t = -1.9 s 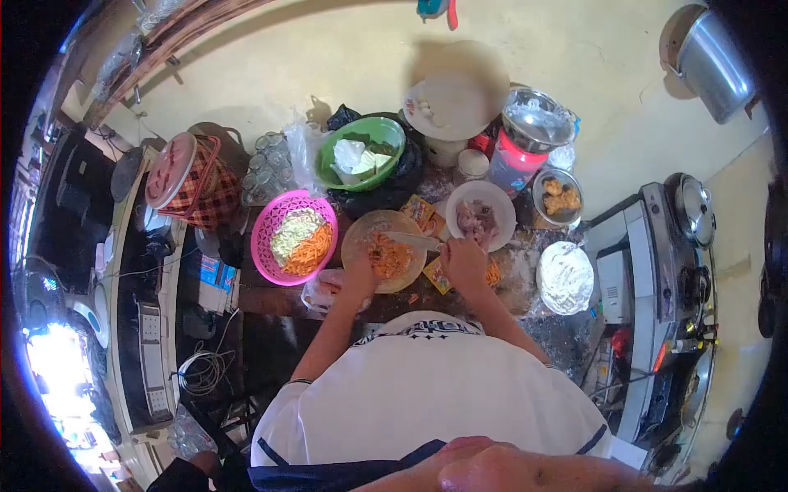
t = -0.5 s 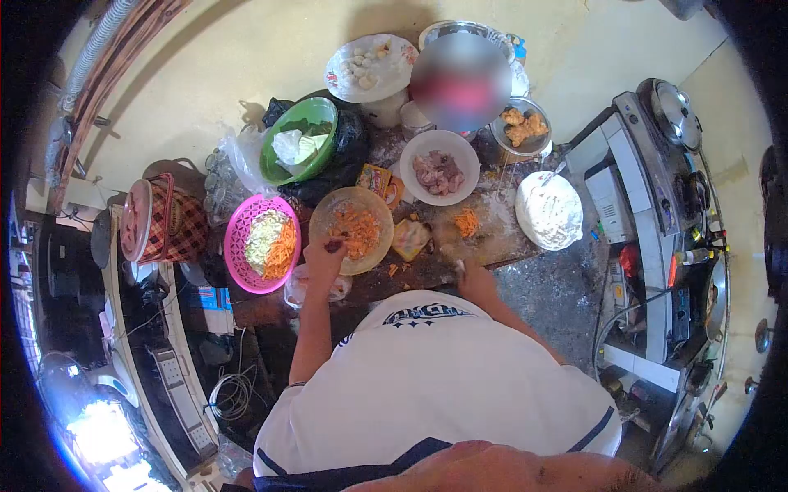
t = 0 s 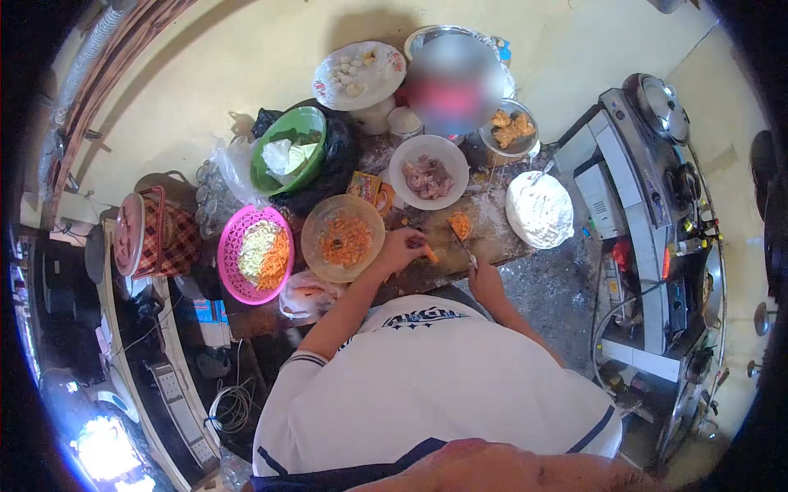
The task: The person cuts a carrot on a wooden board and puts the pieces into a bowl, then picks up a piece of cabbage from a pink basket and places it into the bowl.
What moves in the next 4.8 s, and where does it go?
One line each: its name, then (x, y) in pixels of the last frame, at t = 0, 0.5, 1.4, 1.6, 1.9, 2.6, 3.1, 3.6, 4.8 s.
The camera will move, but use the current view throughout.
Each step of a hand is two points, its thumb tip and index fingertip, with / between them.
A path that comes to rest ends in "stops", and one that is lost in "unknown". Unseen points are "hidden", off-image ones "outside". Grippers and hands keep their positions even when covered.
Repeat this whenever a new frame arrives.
carrot piece: (430, 255) (442, 244) stops
left hand: (425, 248)/(424, 239) (440, 257)/(443, 244) stops

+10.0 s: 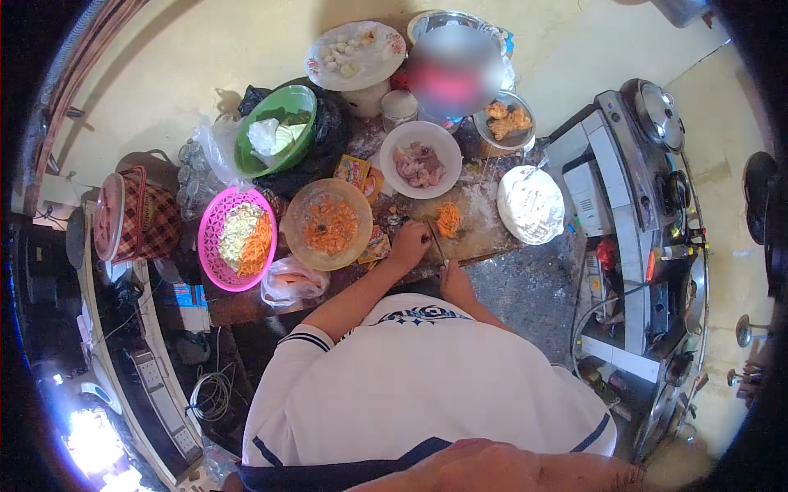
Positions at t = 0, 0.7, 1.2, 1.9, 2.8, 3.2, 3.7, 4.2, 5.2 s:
kitchen knife: (440, 248) (439, 248) (437, 248) (460, 246) (457, 228) (403, 229) (389, 234) (474, 224) (464, 240)
handful of chopped carrot: hidden hidden hidden (445, 225) (441, 224) (338, 224) hidden hidden hidden
left hand: (428, 242)/(424, 238) (428, 242)/(425, 236) (429, 241)/(424, 238) (432, 241)/(430, 230) (432, 236)/(431, 233) (340, 228)/(340, 223) (329, 230)/(329, 224) (442, 236)/(447, 228) (425, 223)/(424, 214)
right hand: (443, 269)/(450, 269) (442, 269)/(449, 266) (440, 266)/(448, 264) (457, 263)/(465, 256) (458, 249)/(463, 241) (411, 237)/(419, 235) (411, 242)/(416, 237) (488, 235)/(474, 243) (476, 253)/(469, 264)

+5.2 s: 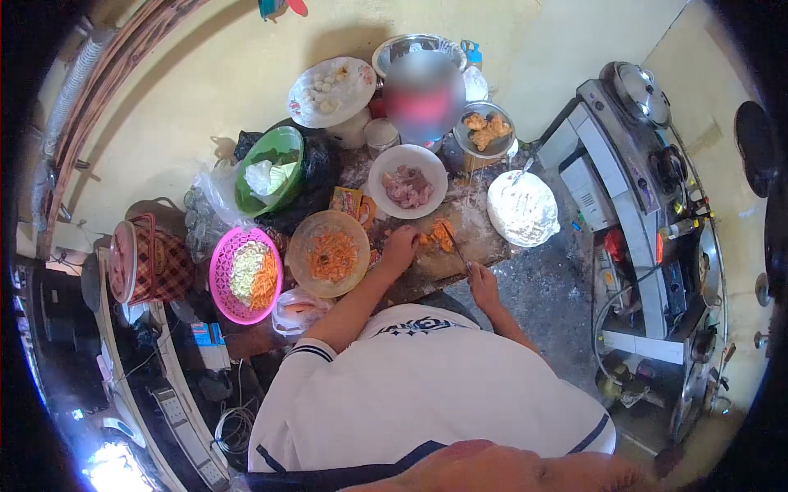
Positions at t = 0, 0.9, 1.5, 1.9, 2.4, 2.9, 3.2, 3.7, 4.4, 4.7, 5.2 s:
left hand: (419, 241)/(417, 233) (439, 260)/(437, 249) (431, 246)/(429, 234) (428, 245)/(431, 233) (430, 239)/(428, 231) (423, 236)/(421, 230) (436, 244)/(435, 237) (437, 250)/(435, 246) stops
right hand: (472, 264)/(468, 275) (472, 260)/(472, 268) (465, 260)/(468, 262) (460, 263)/(464, 267) (458, 265)/(463, 269) (453, 269)/(458, 270) (466, 268)/(471, 272) (460, 276)/(465, 276) (449, 274)/(455, 271) (451, 278)/(456, 278) (450, 280)/(457, 278)

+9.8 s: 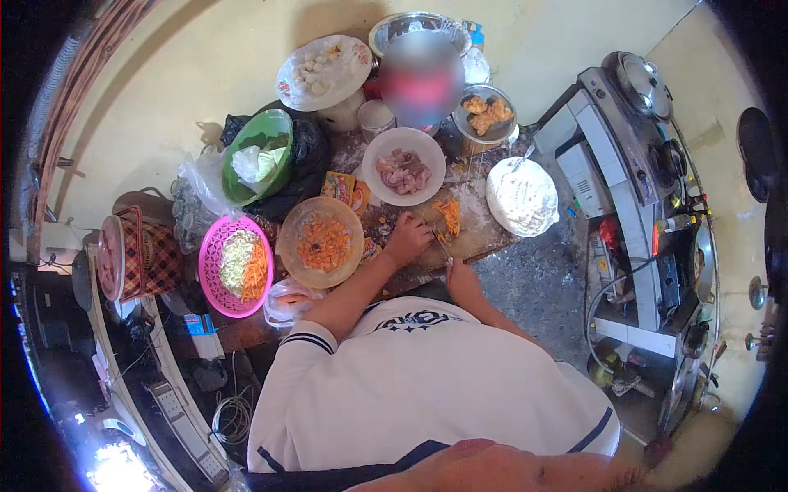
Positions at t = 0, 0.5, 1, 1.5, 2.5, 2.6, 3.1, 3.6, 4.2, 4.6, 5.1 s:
left hand: (428, 242)/(428, 238) (429, 242)/(429, 238) (428, 242)/(430, 237) (411, 239)/(409, 229) (413, 233)/(411, 225) (415, 228)/(414, 223) (440, 246)/(440, 240) (438, 245)/(436, 241) stops
right hand: (447, 264)/(454, 265) (448, 265)/(454, 265) (448, 265)/(455, 266) (459, 266)/(461, 268) (462, 258)/(467, 264) (460, 263)/(465, 266) (465, 266)/(467, 268) (458, 260)/(461, 265) (453, 265)/(459, 268) (454, 263)/(459, 266) (448, 258)/(454, 261)

